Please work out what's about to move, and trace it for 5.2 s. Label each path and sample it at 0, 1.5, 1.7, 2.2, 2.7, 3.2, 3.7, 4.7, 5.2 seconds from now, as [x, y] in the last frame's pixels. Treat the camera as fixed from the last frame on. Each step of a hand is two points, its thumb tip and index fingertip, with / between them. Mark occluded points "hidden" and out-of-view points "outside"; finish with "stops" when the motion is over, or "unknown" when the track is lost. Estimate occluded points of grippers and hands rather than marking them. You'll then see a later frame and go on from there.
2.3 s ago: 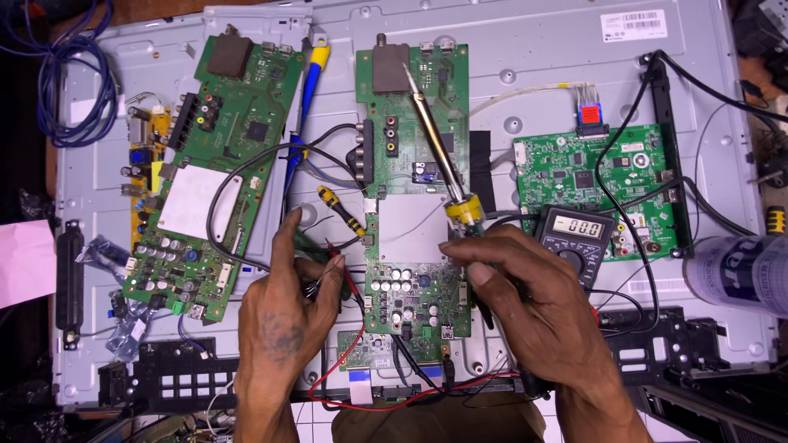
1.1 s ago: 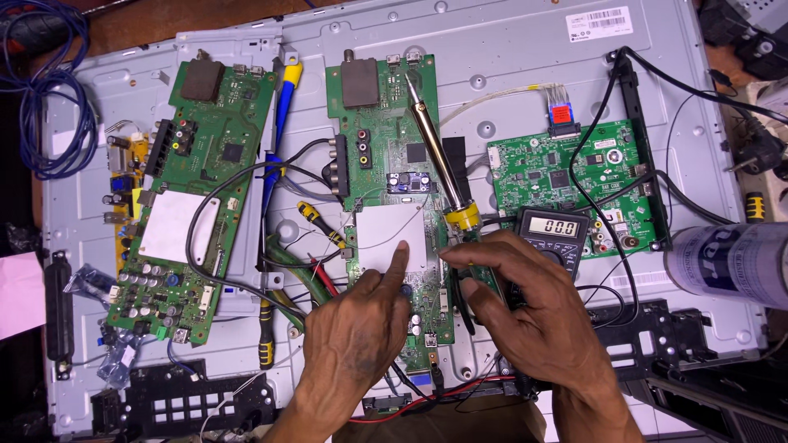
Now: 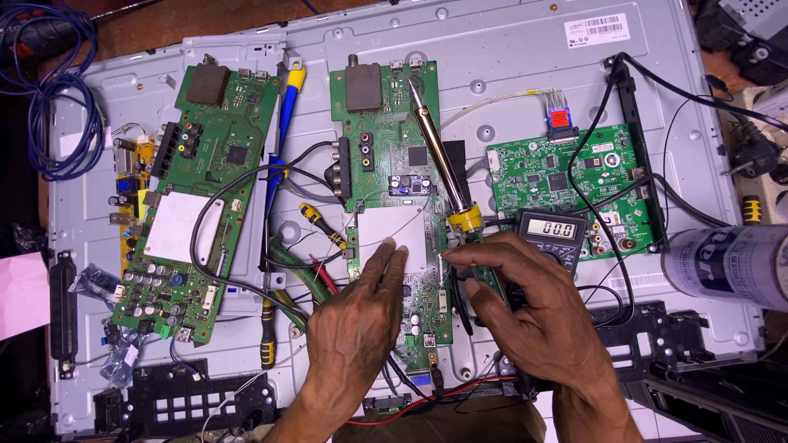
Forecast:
soldering iron with yellow collar and clear handle: [465, 218] [468, 227] [473, 227] [480, 229] [404, 244] [412, 248] [443, 247] [480, 248] [460, 226]
thin silver wire: hidden hidden hidden hidden hidden hidden [337, 241] [378, 250] [363, 240]
left hand: [392, 286]/[400, 250] [430, 293]/[401, 241] [426, 297]/[403, 244] [385, 318]/[351, 261] [297, 310]/[283, 325] [308, 286]/[303, 249] [325, 265]/[326, 244] [374, 299]/[375, 268] [375, 286]/[387, 258]
right hand: [472, 282]/[448, 257] [472, 295]/[452, 265] [476, 295]/[455, 265] [484, 300]/[464, 269] [416, 310]/[393, 286] [421, 316]/[401, 287] [447, 311]/[429, 285] [488, 314]/[467, 285] [462, 290]/[442, 262]

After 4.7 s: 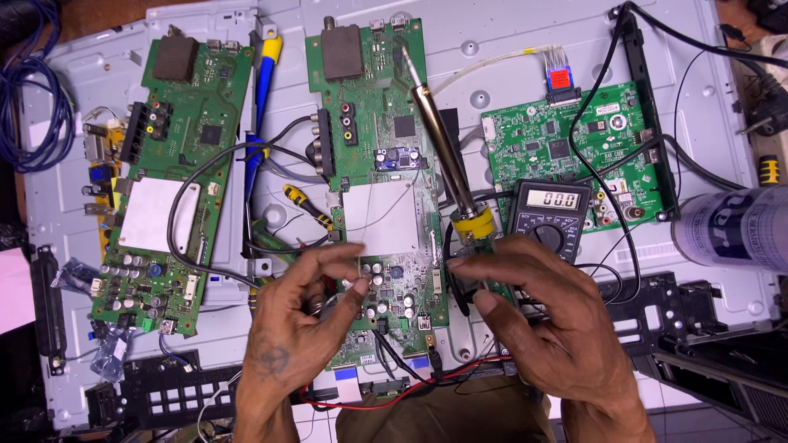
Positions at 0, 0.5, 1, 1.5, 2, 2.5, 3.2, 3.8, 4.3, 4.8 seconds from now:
soldering iron with yellow collar and clear handle: [473, 224] [449, 201] [445, 168] [461, 169] [459, 166] [526, 154] [554, 162] [529, 211] [471, 199] [464, 217]
thin silver wire: [364, 231] [348, 221] [345, 214] [343, 215] [343, 223] [349, 226] [352, 227] [361, 225] [360, 220] [355, 217]
left hand: [362, 284]/[362, 251] [363, 270]/[374, 240] [370, 253]/[370, 227] [367, 251]/[368, 247] [359, 264]/[349, 257] [363, 266]/[344, 263] [359, 268]/[348, 255] [365, 273]/[367, 261] [374, 267]/[376, 259] [375, 259]/[376, 251]
right hand: [483, 296]/[460, 265] [453, 271]/[432, 242] [445, 227]/[426, 203] [456, 221]/[441, 204] [487, 214]/[446, 217] [516, 220]/[568, 177] [580, 203]/[582, 115] [564, 203]/[583, 130] [503, 191]/[512, 178] [496, 206]/[497, 212]

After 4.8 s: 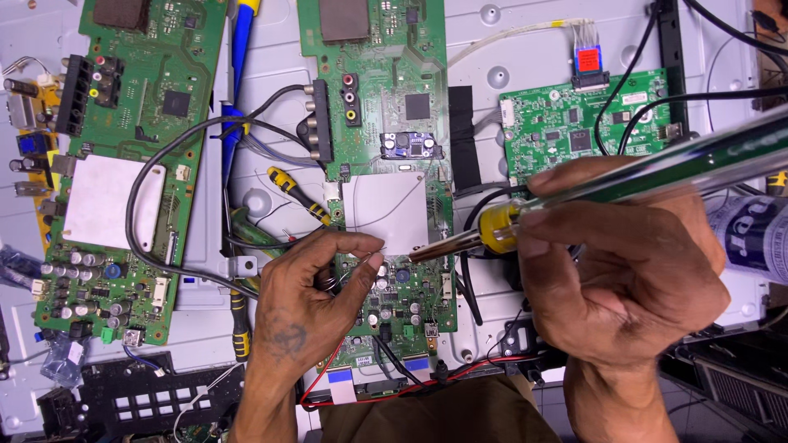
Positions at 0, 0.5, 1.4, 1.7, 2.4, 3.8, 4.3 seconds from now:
soldering iron with yellow collar and clear handle: [500, 229] [482, 223] [486, 234] [479, 235] [466, 230] [466, 227] [464, 223]
right hand: [546, 222]/[540, 225] [521, 218]/[513, 227] [524, 220]/[517, 236] [515, 222]/[510, 239] [497, 217]/[489, 237] [495, 212]/[490, 228] [494, 209]/[488, 221]

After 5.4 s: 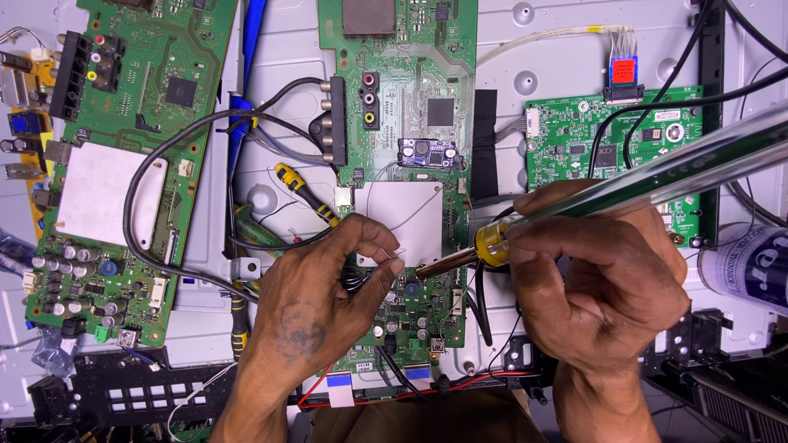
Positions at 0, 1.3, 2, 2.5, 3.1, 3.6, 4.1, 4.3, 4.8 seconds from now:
soldering iron with yellow collar and clear handle: [494, 242] [483, 215] stops
right hand: [529, 235]/[524, 236] [509, 186]/[503, 188] [506, 185]/[502, 188] [506, 184]/[501, 187] [512, 186]/[507, 192] [506, 187]/[500, 190] [504, 190]/[499, 193] [505, 188]/[499, 191] [510, 189]/[507, 196]

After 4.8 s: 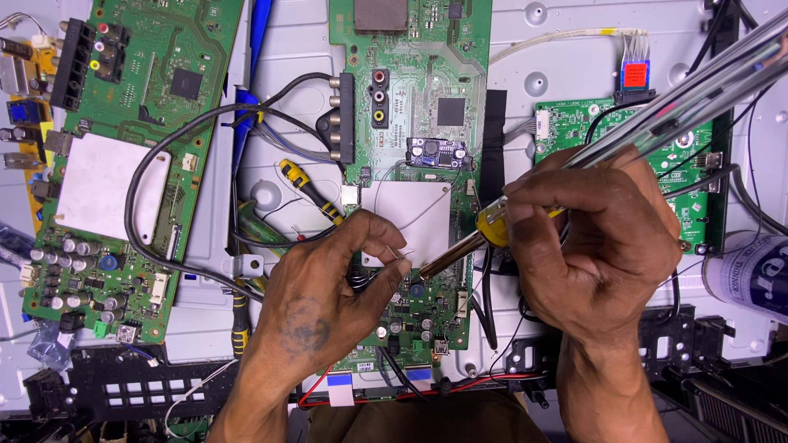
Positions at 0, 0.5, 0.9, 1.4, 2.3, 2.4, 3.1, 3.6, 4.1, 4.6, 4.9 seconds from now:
soldering iron with yellow collar and clear handle: [496, 221] [490, 222] [490, 223] [513, 222] [505, 221] [500, 222] [495, 221] [496, 222] [509, 222] stops
left hand: [402, 267]/[393, 248] [402, 267]/[393, 248] [404, 268]/[395, 248] [403, 268]/[395, 247] [406, 268]/[418, 269] [406, 273]/[420, 264] [401, 271]/[416, 257] [403, 268]/[415, 254] [399, 268]/[410, 258] stops
right hand: [524, 192]/[520, 199] [516, 192]/[512, 192] [517, 193]/[511, 192] [549, 193]/[546, 197] [538, 191]/[528, 195] [534, 195]/[521, 197] [525, 194]/[518, 197] [523, 194]/[518, 197] [543, 194]/[536, 198] stops

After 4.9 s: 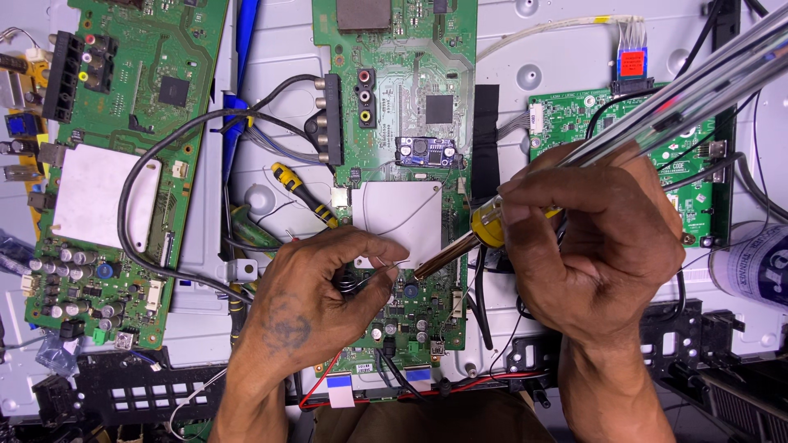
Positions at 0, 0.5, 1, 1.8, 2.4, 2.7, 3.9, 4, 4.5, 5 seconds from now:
soldering iron with yellow collar and clear handle: [490, 221] [483, 223] [487, 224] [488, 225] [481, 226] [480, 224] [510, 224] [511, 225] [516, 230] [512, 232]
left hand: [388, 274]/[399, 262] [388, 276]/[401, 264] [384, 276]/[401, 263] [388, 275]/[394, 251] [387, 275]/[394, 253] [388, 275]/[394, 252] [393, 275]/[393, 254] [393, 274]/[394, 250] [399, 269]/[393, 241] [328, 262]/[329, 234]
right hand: [521, 191]/[516, 198] [516, 194]/[505, 197] [517, 194]/[509, 197] [518, 196]/[510, 196] [512, 198]/[501, 205] [510, 197]/[498, 203] [549, 193]/[537, 196] [550, 195]/[541, 198] [553, 197]/[549, 201] [546, 194]/[546, 198]

